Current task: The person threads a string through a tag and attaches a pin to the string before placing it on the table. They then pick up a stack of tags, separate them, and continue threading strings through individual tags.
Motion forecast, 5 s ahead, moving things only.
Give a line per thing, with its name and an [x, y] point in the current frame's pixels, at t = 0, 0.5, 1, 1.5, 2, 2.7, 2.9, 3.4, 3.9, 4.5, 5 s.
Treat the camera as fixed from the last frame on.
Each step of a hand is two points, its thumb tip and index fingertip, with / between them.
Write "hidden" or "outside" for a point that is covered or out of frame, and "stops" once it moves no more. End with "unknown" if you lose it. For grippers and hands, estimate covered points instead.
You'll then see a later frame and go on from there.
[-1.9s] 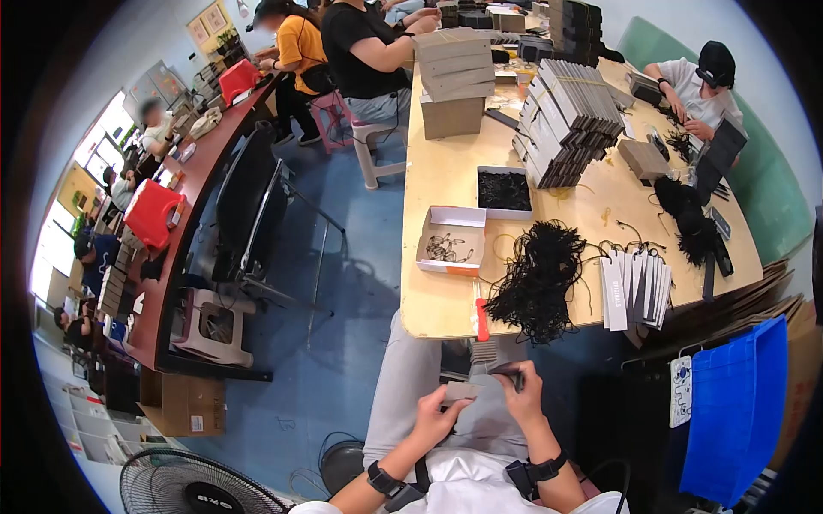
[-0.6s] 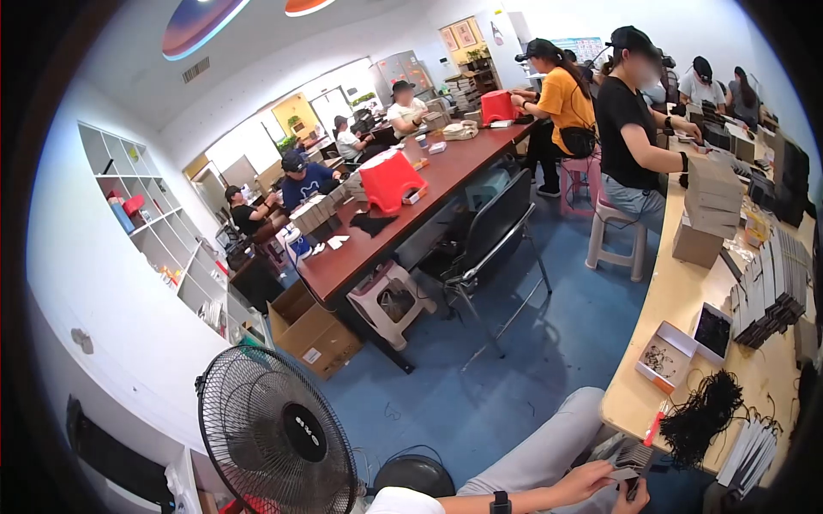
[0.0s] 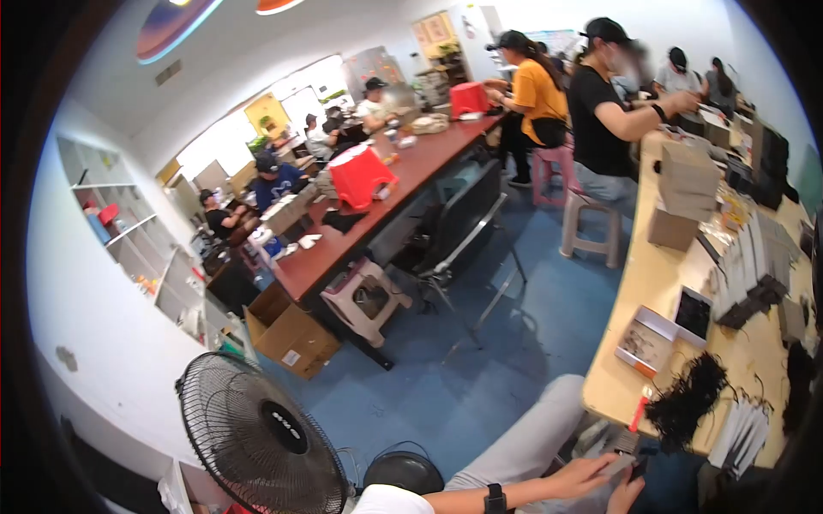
stack of grey tags: [688, 162] [688, 162] [688, 162] [688, 162] [688, 162] [688, 162] [688, 162] [688, 162] [691, 153] [713, 423] [690, 434]
black paper tag: [638, 469] [633, 477] [630, 479] [615, 472] [599, 450] hidden hidden hidden hidden hidden hidden
left hand: [609, 477]/[615, 463] [601, 471]/[609, 457] [602, 470]/[605, 464] [606, 459]/[597, 455] [597, 448]/[597, 439] [632, 359]/[630, 358] [651, 288]/[641, 290] [687, 177]/[673, 136] [694, 166]/[676, 125] [685, 450]/[719, 462] [664, 450]/[682, 472]
right hand: [625, 463]/[627, 461] [629, 478]/[638, 473] [627, 485]/[635, 482] [620, 474]/[625, 473] [616, 458]/[618, 458] [616, 459]/[619, 466] [621, 471]/[623, 479] [647, 512]/outside [685, 496]/[683, 500] [729, 434]/[758, 406] [707, 450]/[733, 426]

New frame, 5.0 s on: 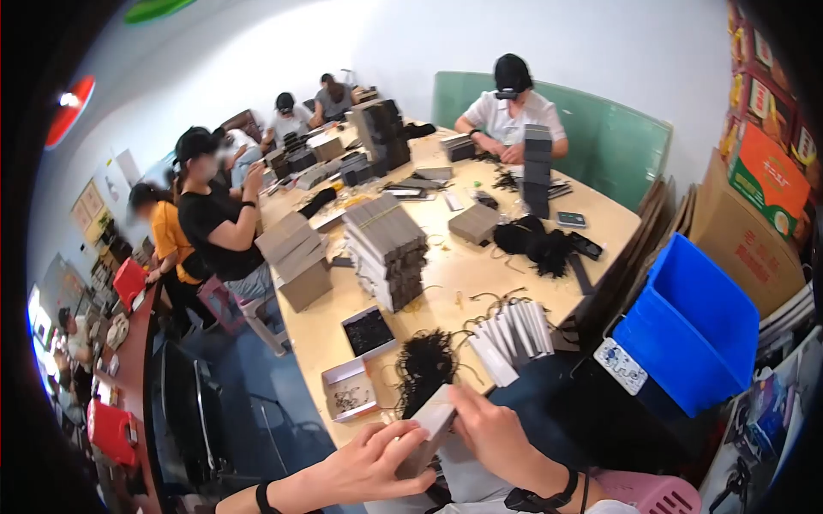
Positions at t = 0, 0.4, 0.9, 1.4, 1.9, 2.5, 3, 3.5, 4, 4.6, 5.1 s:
stack of grey tags: [427, 430] [422, 428] [375, 433] [302, 336] [277, 332] [295, 337] [288, 327] [296, 347] stops
grey paper tag: hidden hidden hidden hidden hidden hidden hidden [282, 327] [387, 463] [418, 473] [422, 469]
left hand: [407, 471]/[435, 474] [399, 473]/[405, 481] [350, 480]/[327, 481] [287, 342]/[273, 342] [294, 356]/[282, 337] [318, 375]/[313, 353] [294, 336]/[283, 335] [282, 339]/[272, 341] [384, 482]/[372, 483] [426, 483]/[418, 477] [423, 475]/[417, 476]
right hand: [457, 421]/[457, 387] [446, 408]/[441, 382] [443, 410]/[432, 414] [466, 331]/[466, 314] [466, 350]/[460, 345] [474, 363]/[467, 360] [474, 368]/[466, 365] [479, 380]/[470, 376] [421, 456]/[412, 442] [436, 467]/[436, 464] [438, 464]/[441, 461]

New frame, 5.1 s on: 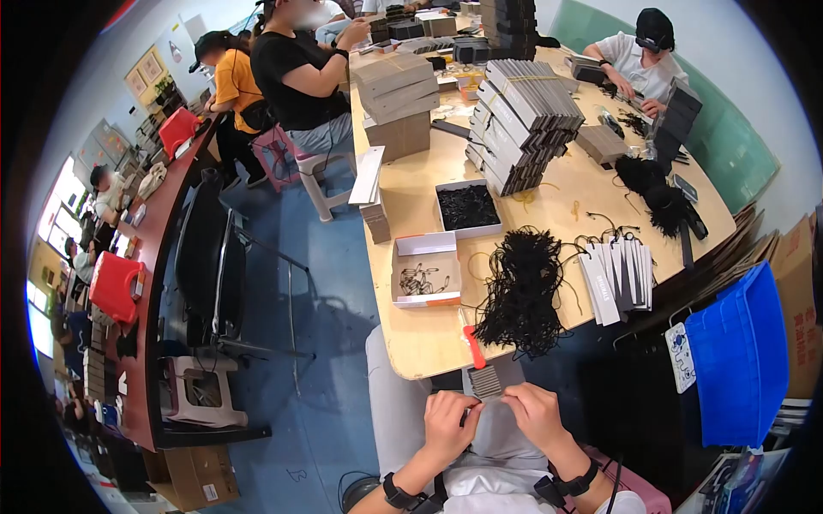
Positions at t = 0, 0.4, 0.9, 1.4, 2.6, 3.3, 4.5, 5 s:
grey paper tag: [491, 400] [489, 408] [485, 384] [485, 384] hidden hidden hidden hidden
black string: hidden hidden hidden hidden hidden hidden [495, 375] [487, 391]
left hand: [480, 405]/[475, 405] [477, 405]/[472, 405] [501, 444]/[499, 440] [586, 501]/[591, 475] [595, 460]/[595, 449] [413, 262]/[405, 257] [476, 386]/[470, 371] [477, 399]/[469, 381]
right hand: [504, 397]/[510, 394] [505, 397]/[511, 396] [524, 386]/[527, 385] outside [596, 352]/[600, 355] [573, 288]/[578, 286] [497, 375]/[504, 363] [493, 386]/[500, 384]

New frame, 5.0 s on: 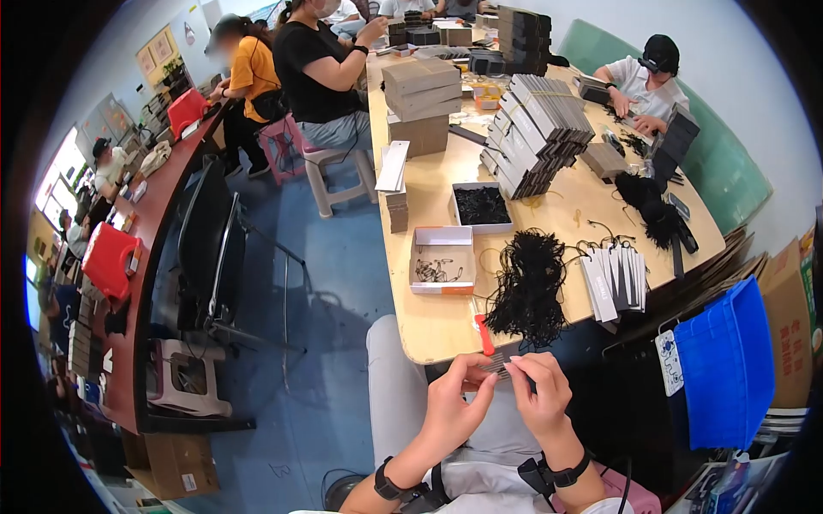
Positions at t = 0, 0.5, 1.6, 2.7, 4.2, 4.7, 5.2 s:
black string: [505, 368] [504, 367] [499, 369] [511, 395] [516, 414] stops
left hand: [493, 378]/[486, 361] [492, 378]/[483, 361] [465, 356]/[467, 355] [504, 399]/[506, 392] [507, 417]/[509, 412] stops
right hand: [510, 365]/[519, 360] [507, 373]/[511, 358] [514, 376]/[518, 363] [507, 403]/[512, 394] [502, 429]/[522, 413] [518, 425]/[525, 420] [520, 421]/[522, 416]

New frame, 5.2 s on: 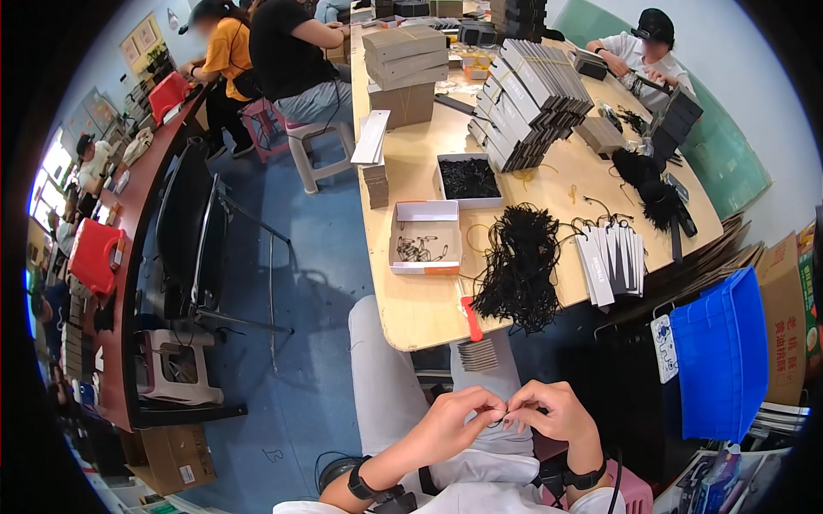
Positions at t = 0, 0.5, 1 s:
left hand: [498, 414]/[499, 409] [500, 412]/[499, 408] [498, 400]/[500, 389]
right hand: [510, 415]/[512, 411] [508, 410]/[510, 406] [514, 396]/[522, 392]

